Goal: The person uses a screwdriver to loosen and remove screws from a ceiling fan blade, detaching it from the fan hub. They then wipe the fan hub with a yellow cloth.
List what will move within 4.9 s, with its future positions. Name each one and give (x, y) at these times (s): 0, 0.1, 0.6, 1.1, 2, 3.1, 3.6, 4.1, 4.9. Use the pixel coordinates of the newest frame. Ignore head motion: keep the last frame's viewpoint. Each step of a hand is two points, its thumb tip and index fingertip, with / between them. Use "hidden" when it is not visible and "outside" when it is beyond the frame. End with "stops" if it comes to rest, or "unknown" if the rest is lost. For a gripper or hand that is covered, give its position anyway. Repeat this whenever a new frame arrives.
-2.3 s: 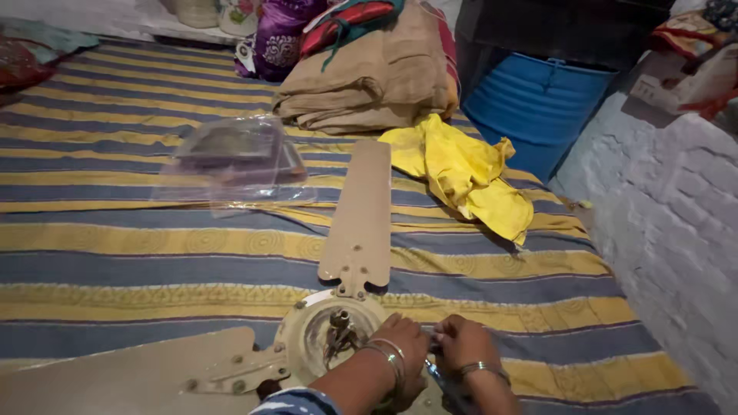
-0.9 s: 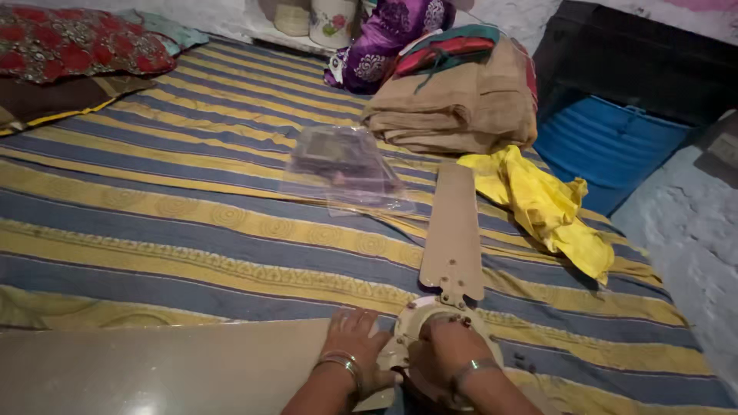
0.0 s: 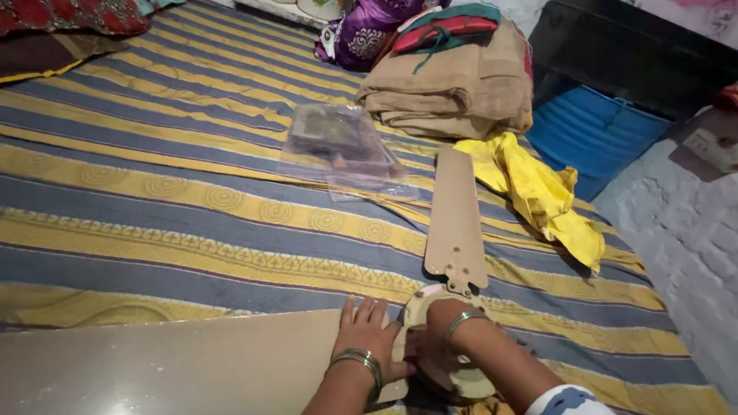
beige fan blade: (190, 367) (189, 368) (189, 367) (196, 362) (197, 360) (212, 353) stops
left hand: (412, 374)/(396, 320) (412, 374)/(395, 324) (411, 374)/(395, 323) (411, 374)/(393, 323) (410, 373)/(389, 303) stops
right hand: (419, 348)/(445, 339) (415, 347)/(445, 339) (435, 347)/(444, 336) (429, 327)/(429, 321) (409, 321)/(419, 324) (412, 328)/(422, 323) (408, 333)/(420, 326) (410, 320)/(416, 317) (404, 329)/(418, 320)

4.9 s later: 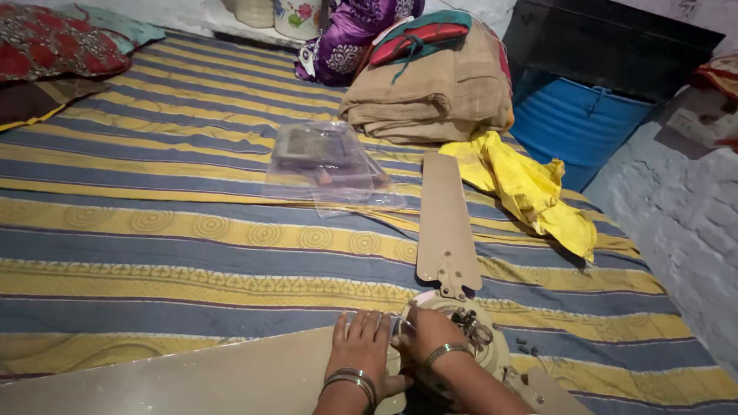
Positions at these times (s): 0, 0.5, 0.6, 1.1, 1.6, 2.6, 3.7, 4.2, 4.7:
blue-handled screwdriver: (401, 322) (396, 323) (399, 322) (392, 321) (390, 323) (391, 322) (390, 327) (391, 324) (392, 333)
beige fan blade: (202, 380) (202, 381) (203, 381) (201, 380) (205, 376) (208, 369) (229, 361) (190, 375) (190, 372)
left hand: (408, 385)/(384, 315) (411, 385)/(384, 315) (411, 385)/(385, 315) (406, 386)/(382, 318) (407, 384)/(380, 317) (405, 382)/(380, 313) (400, 382)/(377, 314) (400, 380)/(377, 313) (394, 379)/(377, 314)
right hand: (396, 340)/(410, 329) (401, 338)/(404, 334) (396, 345)/(411, 332) (399, 345)/(404, 331) (400, 335)/(406, 327) (403, 341)/(406, 331) (399, 338)/(400, 332) (407, 337)/(407, 329) (403, 354)/(401, 326)

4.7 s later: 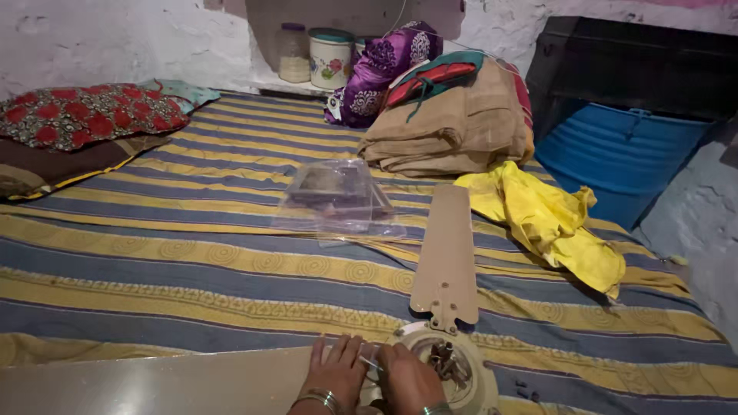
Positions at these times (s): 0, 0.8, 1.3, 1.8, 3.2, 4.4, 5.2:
blue-handled screwdriver: (372, 364) (406, 333) (511, 338) (515, 367) (443, 312) (436, 309) (451, 308)
beige fan blade: (173, 386) (192, 381) (310, 360) stops
left hand: (375, 414)/(365, 345) outside/(376, 335) (478, 398)/(483, 334) (472, 404)/(475, 350) (441, 318)/(420, 306) stops
right hand: (382, 387)/(383, 357) (409, 349)/(410, 337) (498, 348)/(508, 343) (518, 375)/(523, 372) (439, 321)/(445, 318) (435, 320)/(434, 314) (445, 318)/(448, 309)

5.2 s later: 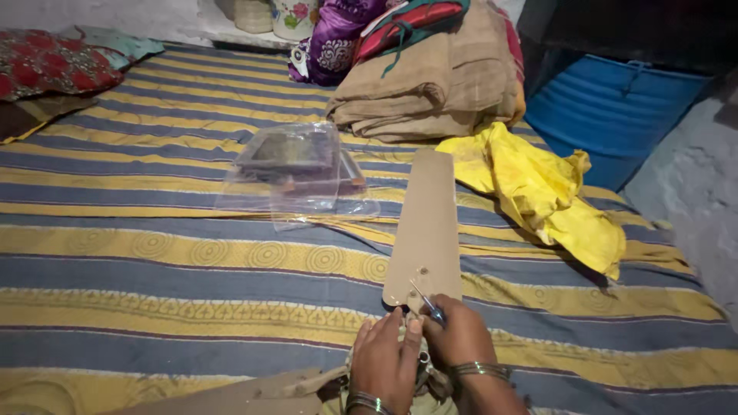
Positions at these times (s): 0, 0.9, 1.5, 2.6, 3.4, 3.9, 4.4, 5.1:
blue-handled screwdriver: (431, 307) (506, 348) hidden (465, 326) (448, 325) (442, 326) stops
left hand: (414, 326)/(395, 311) (479, 398)/(463, 388) (482, 373)/(445, 325) (430, 387)/(418, 327) stops
right hand: (424, 319)/(428, 307) (495, 363)/(505, 357) (481, 344)/(478, 317) (460, 325)/(468, 325) (455, 313)/(468, 315) (446, 318)/(460, 316) (449, 315)/(459, 314) (442, 323)/(471, 318)

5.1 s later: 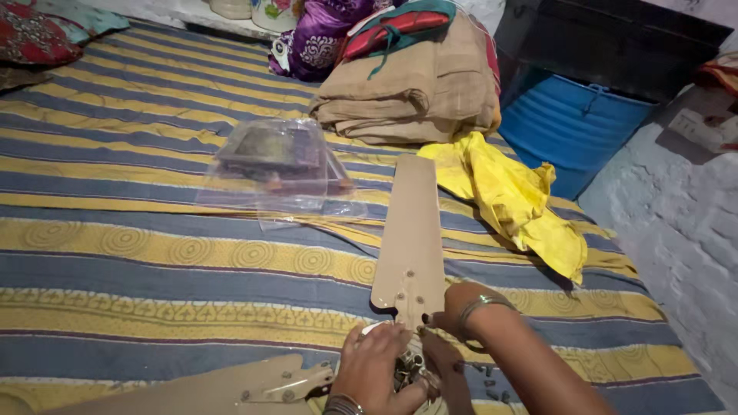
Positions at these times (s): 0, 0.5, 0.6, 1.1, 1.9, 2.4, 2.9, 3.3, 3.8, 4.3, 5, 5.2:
blue-handled screwdriver: (429, 325) (431, 323) (428, 324) (421, 314) (425, 311) stops
right hand: (432, 323)/(458, 319) (449, 327)/(440, 315) (445, 323)/(435, 313) (415, 325)/(427, 320) (418, 323)/(427, 304) (421, 327)/(426, 305) (418, 325)/(428, 302) (418, 329)/(420, 302) (424, 326)/(423, 299) (422, 325)/(421, 300) (421, 326)/(429, 302) (423, 330)/(421, 305)

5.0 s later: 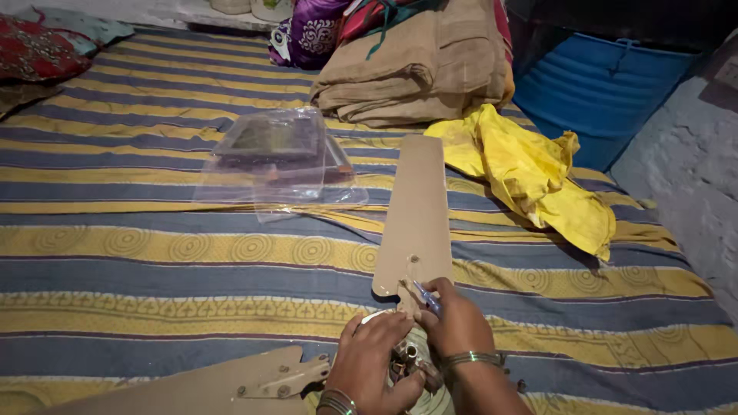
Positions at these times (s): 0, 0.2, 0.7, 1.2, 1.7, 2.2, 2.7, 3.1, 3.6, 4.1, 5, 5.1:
blue-handled screwdriver: (428, 299) (423, 297) (424, 298) (427, 298) (442, 295) (485, 330) (475, 333) (454, 325) (486, 352) stops
beige fan blade: (196, 387) (196, 387) (196, 387) (196, 387) (196, 387) (196, 387) (196, 387) (196, 387) (185, 388) outside outside outside
left hand: (416, 380)/(407, 322) (415, 380)/(407, 322) (415, 381)/(406, 322) (416, 381)/(406, 321) (417, 377)/(405, 317) (414, 379)/(403, 323) (415, 378)/(403, 321) (415, 374)/(399, 322) (364, 362)/(368, 328) (360, 398)/(366, 354) outside/(241, 386) outside/(223, 366)
right hand: (422, 314)/(430, 288) (424, 319)/(422, 293) (423, 317)/(424, 292) (423, 315)/(426, 290) (433, 308)/(442, 295) (483, 346)/(496, 332) (477, 344)/(488, 334) (454, 337)/(460, 313) (400, 353)/(396, 321) (388, 394)/(377, 367) outside outside/(241, 393)

